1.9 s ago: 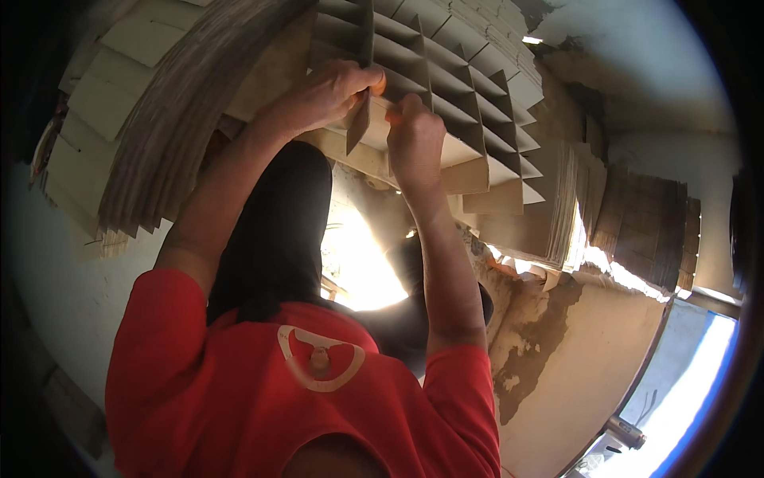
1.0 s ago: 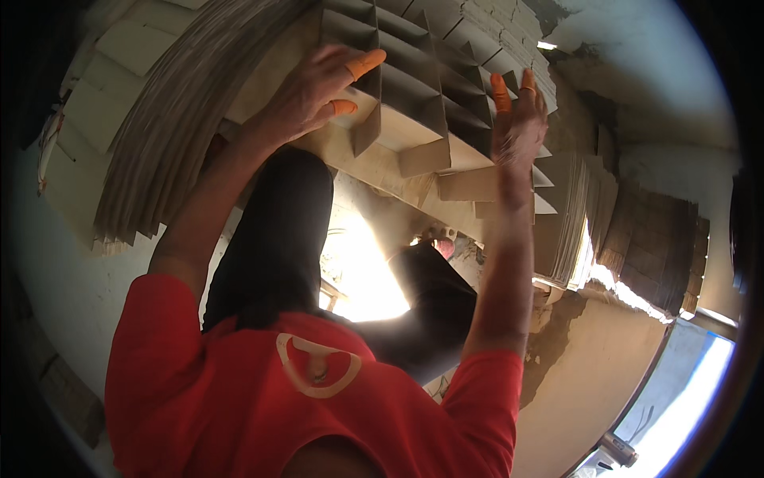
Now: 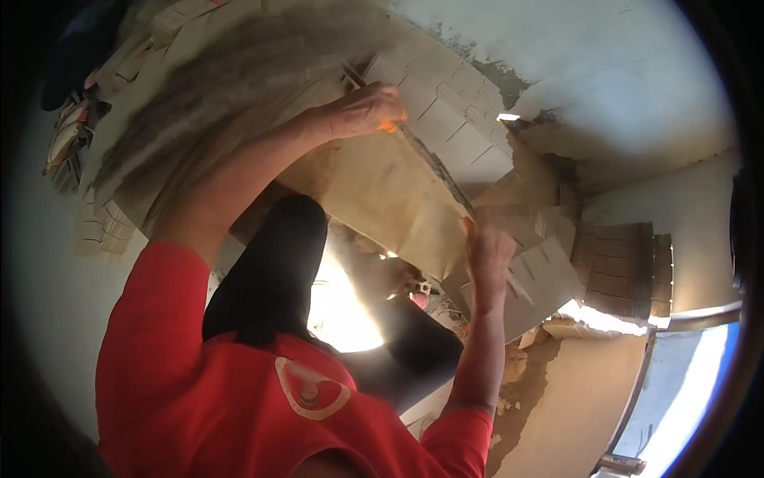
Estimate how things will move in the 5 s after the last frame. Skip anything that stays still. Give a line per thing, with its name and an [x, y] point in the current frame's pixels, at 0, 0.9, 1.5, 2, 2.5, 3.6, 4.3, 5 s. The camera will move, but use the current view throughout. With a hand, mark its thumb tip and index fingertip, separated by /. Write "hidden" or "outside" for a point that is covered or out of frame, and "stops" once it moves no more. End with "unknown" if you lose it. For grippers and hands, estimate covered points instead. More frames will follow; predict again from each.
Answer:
assembled cardboard divider grid: [430, 161] [431, 180] [441, 137] [302, 67] [225, 44] hidden hidden hidden
short slotted cardboard sheet: [537, 275] [537, 275] [537, 275] [537, 275] [510, 253] [555, 187] [545, 180] [540, 183]
left hand: [382, 132]/[397, 125] [296, 55]/[310, 40] [422, 174]/[469, 118] outside [283, 58]/[279, 50] [465, 137]/[479, 123] [459, 156]/[464, 157] [458, 170]/[462, 173]
right hand: [469, 221]/[479, 218] [500, 208]/[499, 206] [551, 169]/[553, 152] [509, 238]/[543, 225] [516, 277]/[531, 269] [548, 224]/[562, 225] [536, 218]/[557, 212] [532, 217]/[553, 209]

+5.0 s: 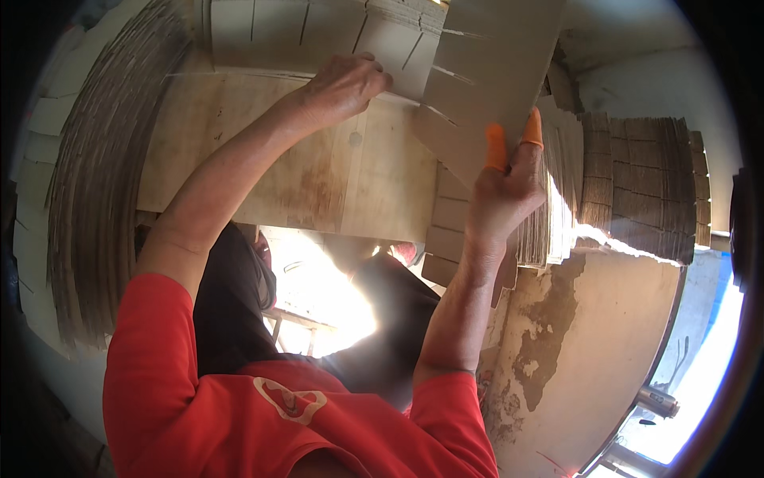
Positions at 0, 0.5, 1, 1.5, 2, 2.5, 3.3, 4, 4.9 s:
short slotted cardboard sheet: [489, 78] [472, 75] [460, 74] [480, 53] [471, 57] [483, 64] [476, 67] [480, 80] [437, 91]
long slotted cardboard strip: [304, 79] [303, 100] [319, 116] [345, 137] [341, 147] [343, 152] [343, 156] [337, 179] [319, 178]
long slotted cardboard strip: [316, 36] [316, 36] [316, 36] [332, 50] [316, 53] [318, 53] [313, 65] [303, 66] [311, 123]
left hand: [361, 85]/[369, 87] [379, 116]/[384, 116] [386, 138]/[396, 136] [377, 40]/[385, 9] [365, 33]/[375, 25] [374, 30]/[390, 25] [365, 59]/[370, 54] [370, 65]/[372, 69] [373, 135]/[366, 121]
right hand: [498, 130]/[532, 109] [484, 136]/[500, 116] [457, 135]/[470, 125] [466, 138]/[480, 126] [469, 138]/[498, 114] [476, 138]/[502, 115] [476, 141]/[499, 115] [479, 151]/[510, 119] [426, 168]/[461, 125]

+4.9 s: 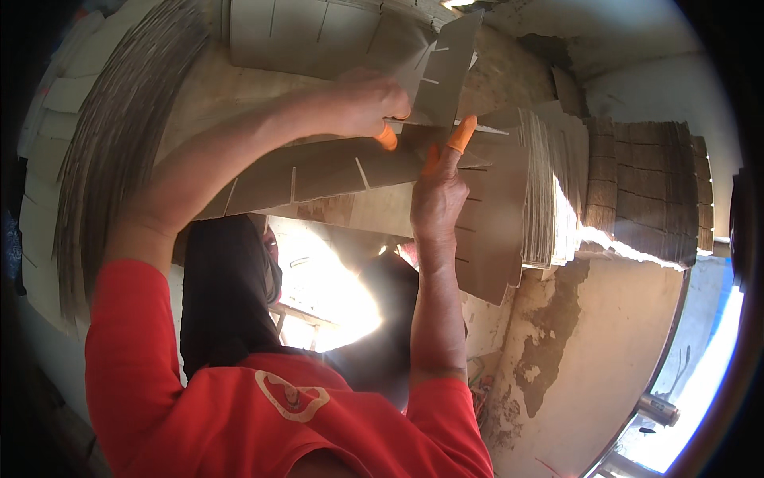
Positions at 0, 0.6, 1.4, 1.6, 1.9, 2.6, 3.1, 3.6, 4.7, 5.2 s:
short slotted cardboard sheet: [445, 86] [466, 63] [458, 78] [453, 76] [450, 76] [444, 93] [447, 82] [453, 80] [446, 95] [441, 96]
long slotted cardboard strip: [331, 170] [346, 168] [339, 177] [336, 178] [335, 180] [335, 184] [337, 187] [338, 192] [332, 193] [330, 199]
long slotted cardboard strip: [325, 115] [345, 118] [340, 131] [335, 136] [334, 137] [337, 144] [336, 141] [337, 149] [332, 151] [330, 154]
long slotted cardboard strip: [328, 42] [329, 48] [325, 56] [319, 60] [317, 63] [336, 89] [337, 109] [338, 112] [331, 118] [328, 121]
long slotted cardboard strip: hidden hidden hidden hidden hidden [323, 21] [325, 44] [327, 43] [331, 55] [330, 63]
left hand: [384, 130]/[377, 117] [374, 31]/[392, 13] [383, 62]/[390, 62] [375, 60]/[383, 61] [376, 61]/[384, 62] [409, 84]/[400, 63] [375, 29]/[391, 11] [374, 27]/[391, 13] [384, 49]/[389, 48] [379, 53]/[382, 52]
right hand: [434, 165]/[468, 124] [455, 165]/[485, 124] [452, 169]/[479, 123] [450, 167]/[480, 121] [449, 169]/[476, 124] [442, 173]/[469, 130] [448, 182]/[473, 133] [452, 184]/[477, 136] [449, 187]/[473, 136] [450, 191]/[470, 137]

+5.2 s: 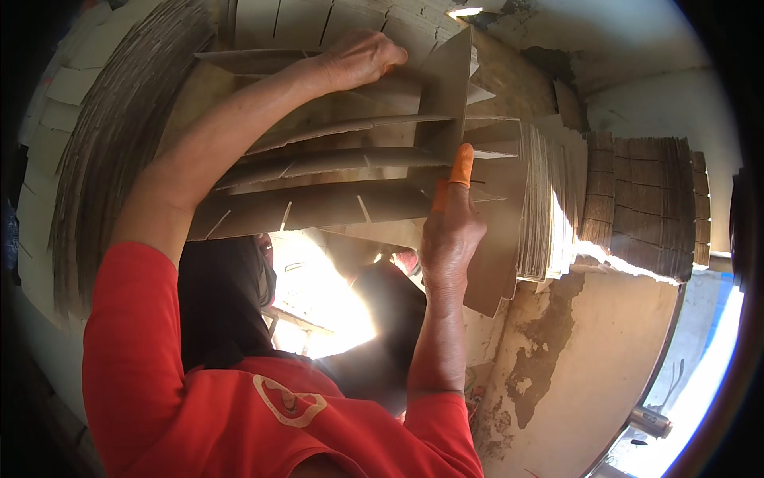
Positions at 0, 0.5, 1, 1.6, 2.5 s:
short slotted cardboard sheet: [443, 108] [428, 142] [434, 174] stops
long slotted cardboard strip: [328, 206] [329, 198] [321, 203] [324, 196] [313, 194]
long slotted cardboard strip: [331, 128] [332, 124] [315, 126] stops
long slotted cardboard strip: [334, 69] [330, 89] [314, 85] stops
short slotted cardboard sheet: [497, 229] [497, 229] [497, 229] [492, 231] [460, 167]
left hand: [383, 61]/[387, 61] [381, 79]/[376, 72] [299, 91]/[311, 50] [299, 180]/[302, 167] [312, 182]/[308, 174]
right hand: [448, 202]/[471, 149] [439, 207]/[452, 158] [509, 212]/[535, 198] [500, 256]/[518, 258] [509, 194]/[539, 156]

